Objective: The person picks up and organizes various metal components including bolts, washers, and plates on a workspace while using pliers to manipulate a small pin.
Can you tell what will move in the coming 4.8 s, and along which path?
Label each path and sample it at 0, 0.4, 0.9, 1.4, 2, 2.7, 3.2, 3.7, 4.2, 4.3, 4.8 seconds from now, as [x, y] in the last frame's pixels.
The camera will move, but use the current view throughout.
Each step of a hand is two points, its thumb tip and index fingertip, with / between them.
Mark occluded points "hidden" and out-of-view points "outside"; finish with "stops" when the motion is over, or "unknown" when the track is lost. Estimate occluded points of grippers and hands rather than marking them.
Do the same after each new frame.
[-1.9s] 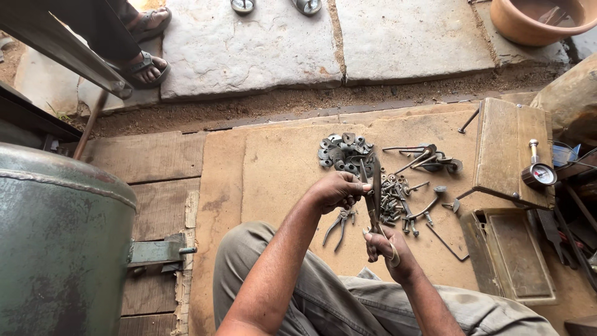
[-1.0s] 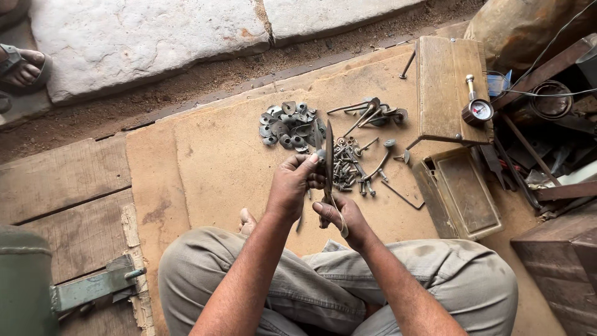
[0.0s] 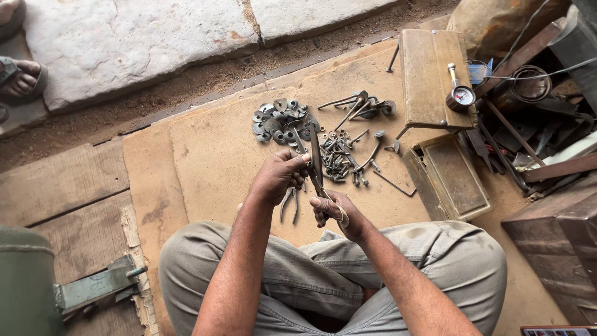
left hand: [307, 155]/[304, 163] [298, 146]/[298, 156] [306, 153]/[308, 163] [307, 155]/[306, 167] [312, 163]/[308, 156] [311, 169]/[306, 167] [308, 167]/[305, 163] [305, 166]/[303, 159] [308, 171]/[303, 170] [308, 172]/[304, 170] [303, 169]/[301, 165]

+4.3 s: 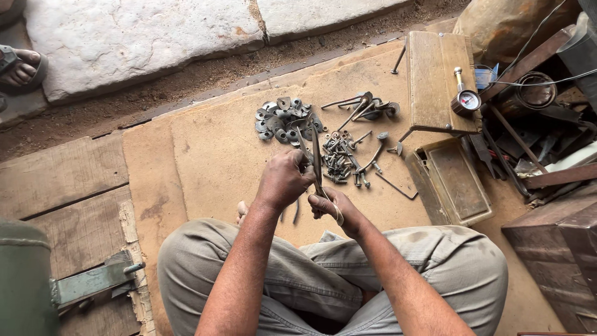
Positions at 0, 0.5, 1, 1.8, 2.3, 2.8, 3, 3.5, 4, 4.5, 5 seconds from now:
large metal scissors: [317, 171] [314, 171] [314, 173] [305, 173] [319, 164] [417, 133] [408, 127] [372, 145] [411, 125] [416, 120] [395, 135]
round gray washer piece: [309, 165] [305, 164] [303, 164] [292, 163] [276, 153] [319, 158] hidden hidden hidden hidden hidden
short bolt with wide washer head: [396, 149] [396, 149] [396, 149] [396, 149] [396, 149] [396, 149] [396, 149] [396, 149] [396, 149] [387, 151] [327, 128]
left hand: [309, 169]/[305, 166] [305, 165]/[302, 162] [305, 165]/[302, 164] [295, 168]/[293, 165] [276, 159]/[276, 154] [321, 167]/[318, 161] [315, 153]/[323, 153] [309, 140]/[315, 127] [386, 168]/[390, 151] [390, 163]/[393, 152] [341, 135]/[340, 118]
right hand: [311, 198]/[315, 205] [309, 201]/[317, 206] [307, 202]/[317, 208] [305, 203]/[315, 208] [311, 191]/[319, 196] [390, 153]/[392, 162] [381, 154]/[385, 164] [352, 167]/[360, 178] [380, 160]/[386, 174] [380, 154]/[390, 170] [368, 158]/[378, 173]

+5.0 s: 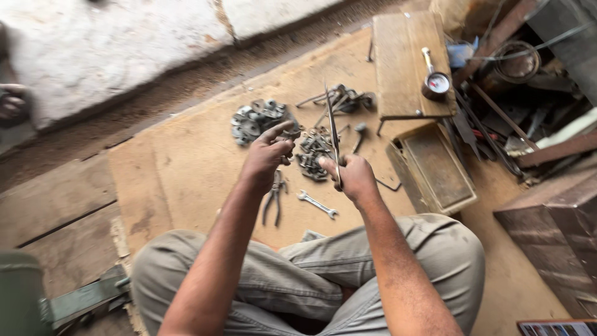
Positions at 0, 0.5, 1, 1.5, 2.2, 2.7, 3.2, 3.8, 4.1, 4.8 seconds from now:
large metal scissors: [334, 140] [333, 167] [350, 172] [339, 174] stops
small open-ended wrench: [317, 204] [317, 204] [317, 204] [299, 209] [292, 178] [281, 181] [260, 182] [266, 183] [277, 189] [298, 174]
short bolt with wide washer head: [292, 134] [262, 151] [259, 158] [266, 151] [275, 162] [275, 167] [275, 167] [278, 167] [282, 164] [281, 177]
left hand: [292, 142]/[290, 126] [235, 157]/[244, 160] [229, 157]/[238, 159] [240, 153]/[238, 153] [255, 165]/[258, 161] [259, 169]/[261, 166] [262, 170]/[264, 166] [266, 171]/[270, 166] [272, 167]/[273, 164] [264, 175]/[273, 169]
right hand: [320, 163]/[333, 176] [326, 189]/[348, 200] [351, 195]/[366, 191] [320, 209]/[315, 201] [295, 188]/[297, 183] [281, 193]/[278, 187] [275, 190]/[276, 184] [281, 192]/[285, 191] [287, 193]/[289, 191] [300, 184]/[298, 181]

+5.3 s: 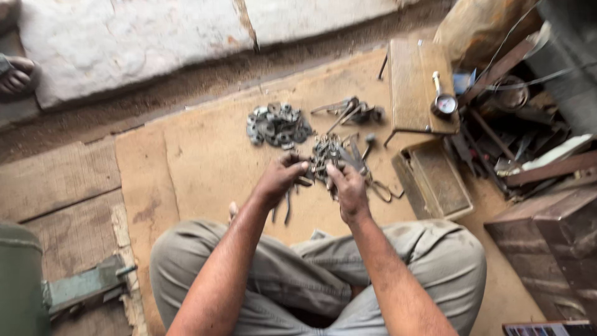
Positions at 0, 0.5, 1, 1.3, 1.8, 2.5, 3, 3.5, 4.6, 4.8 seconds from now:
small open-ended wrench: [336, 163] [335, 161] [338, 160] [336, 160] [336, 174] [336, 172] [338, 169] [338, 175] [312, 178] [308, 174]
short bolt with wide washer head: [306, 174] [313, 169] [315, 175] [314, 175] [310, 165] [302, 158] stops
left hand: [306, 164]/[309, 162] [309, 163]/[314, 165] [313, 173]/[312, 170] [311, 173]/[309, 169] [306, 168]/[306, 165] [300, 158]/[296, 143] [300, 157]/[300, 149] [297, 156]/[300, 150] stops
right hand: [331, 167]/[328, 169] [326, 167]/[325, 170] [331, 164]/[326, 171] [330, 165]/[325, 170] [338, 163]/[324, 167] [341, 163]/[327, 160] [345, 160]/[328, 159] [337, 167]/[331, 162] [316, 180]/[307, 177] [312, 179]/[308, 179]

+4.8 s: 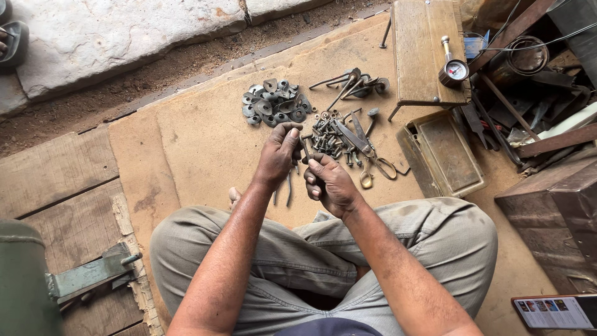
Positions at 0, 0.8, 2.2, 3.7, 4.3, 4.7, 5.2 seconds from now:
small open-ended wrench: [307, 155] [304, 153] [313, 158] [319, 163] [315, 134] [319, 128] [327, 137]
short bolt with wide washer head: [301, 137] [298, 137] [292, 155] [292, 163] stops
left hand: [296, 131]/[301, 130] [292, 129]/[296, 135] [293, 153]/[281, 155] [286, 161]/[282, 163] stops
right hand: [312, 160]/[307, 160] [310, 162]/[306, 160] [317, 171]/[319, 168] [309, 166]/[316, 157] [312, 154]/[311, 158] [315, 150]/[315, 153] [314, 160]/[317, 162]

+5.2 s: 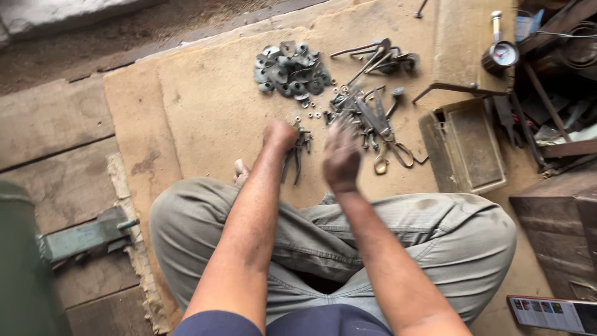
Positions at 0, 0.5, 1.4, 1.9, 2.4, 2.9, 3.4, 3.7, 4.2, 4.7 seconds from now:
small open-ended wrench: [345, 112] [321, 136] [344, 111] [309, 142] [333, 106] [317, 144] [318, 123] [342, 102] [339, 118] [334, 120]
short bolt with wide washer head: [298, 135] [298, 136] [299, 135] [296, 133] [297, 134] [299, 135] [297, 134] [302, 102] [309, 88] [328, 94]
left hand: [291, 131]/[287, 133] [292, 132]/[286, 132] [291, 130]/[286, 130] [291, 129]/[284, 130] [290, 132]/[282, 133] [294, 129]/[285, 132] [291, 130]/[288, 130] [298, 105]/[298, 112] [299, 88]/[307, 71] [323, 90]/[326, 76]
right hand: [327, 136]/[329, 138] [323, 137]/[324, 143] [324, 139]/[326, 137] [318, 144]/[324, 141] [323, 133]/[324, 139] [317, 141]/[322, 146] [317, 143]/[318, 149] [344, 123]/[340, 114] [344, 126]/[336, 119] [338, 124]/[329, 130]

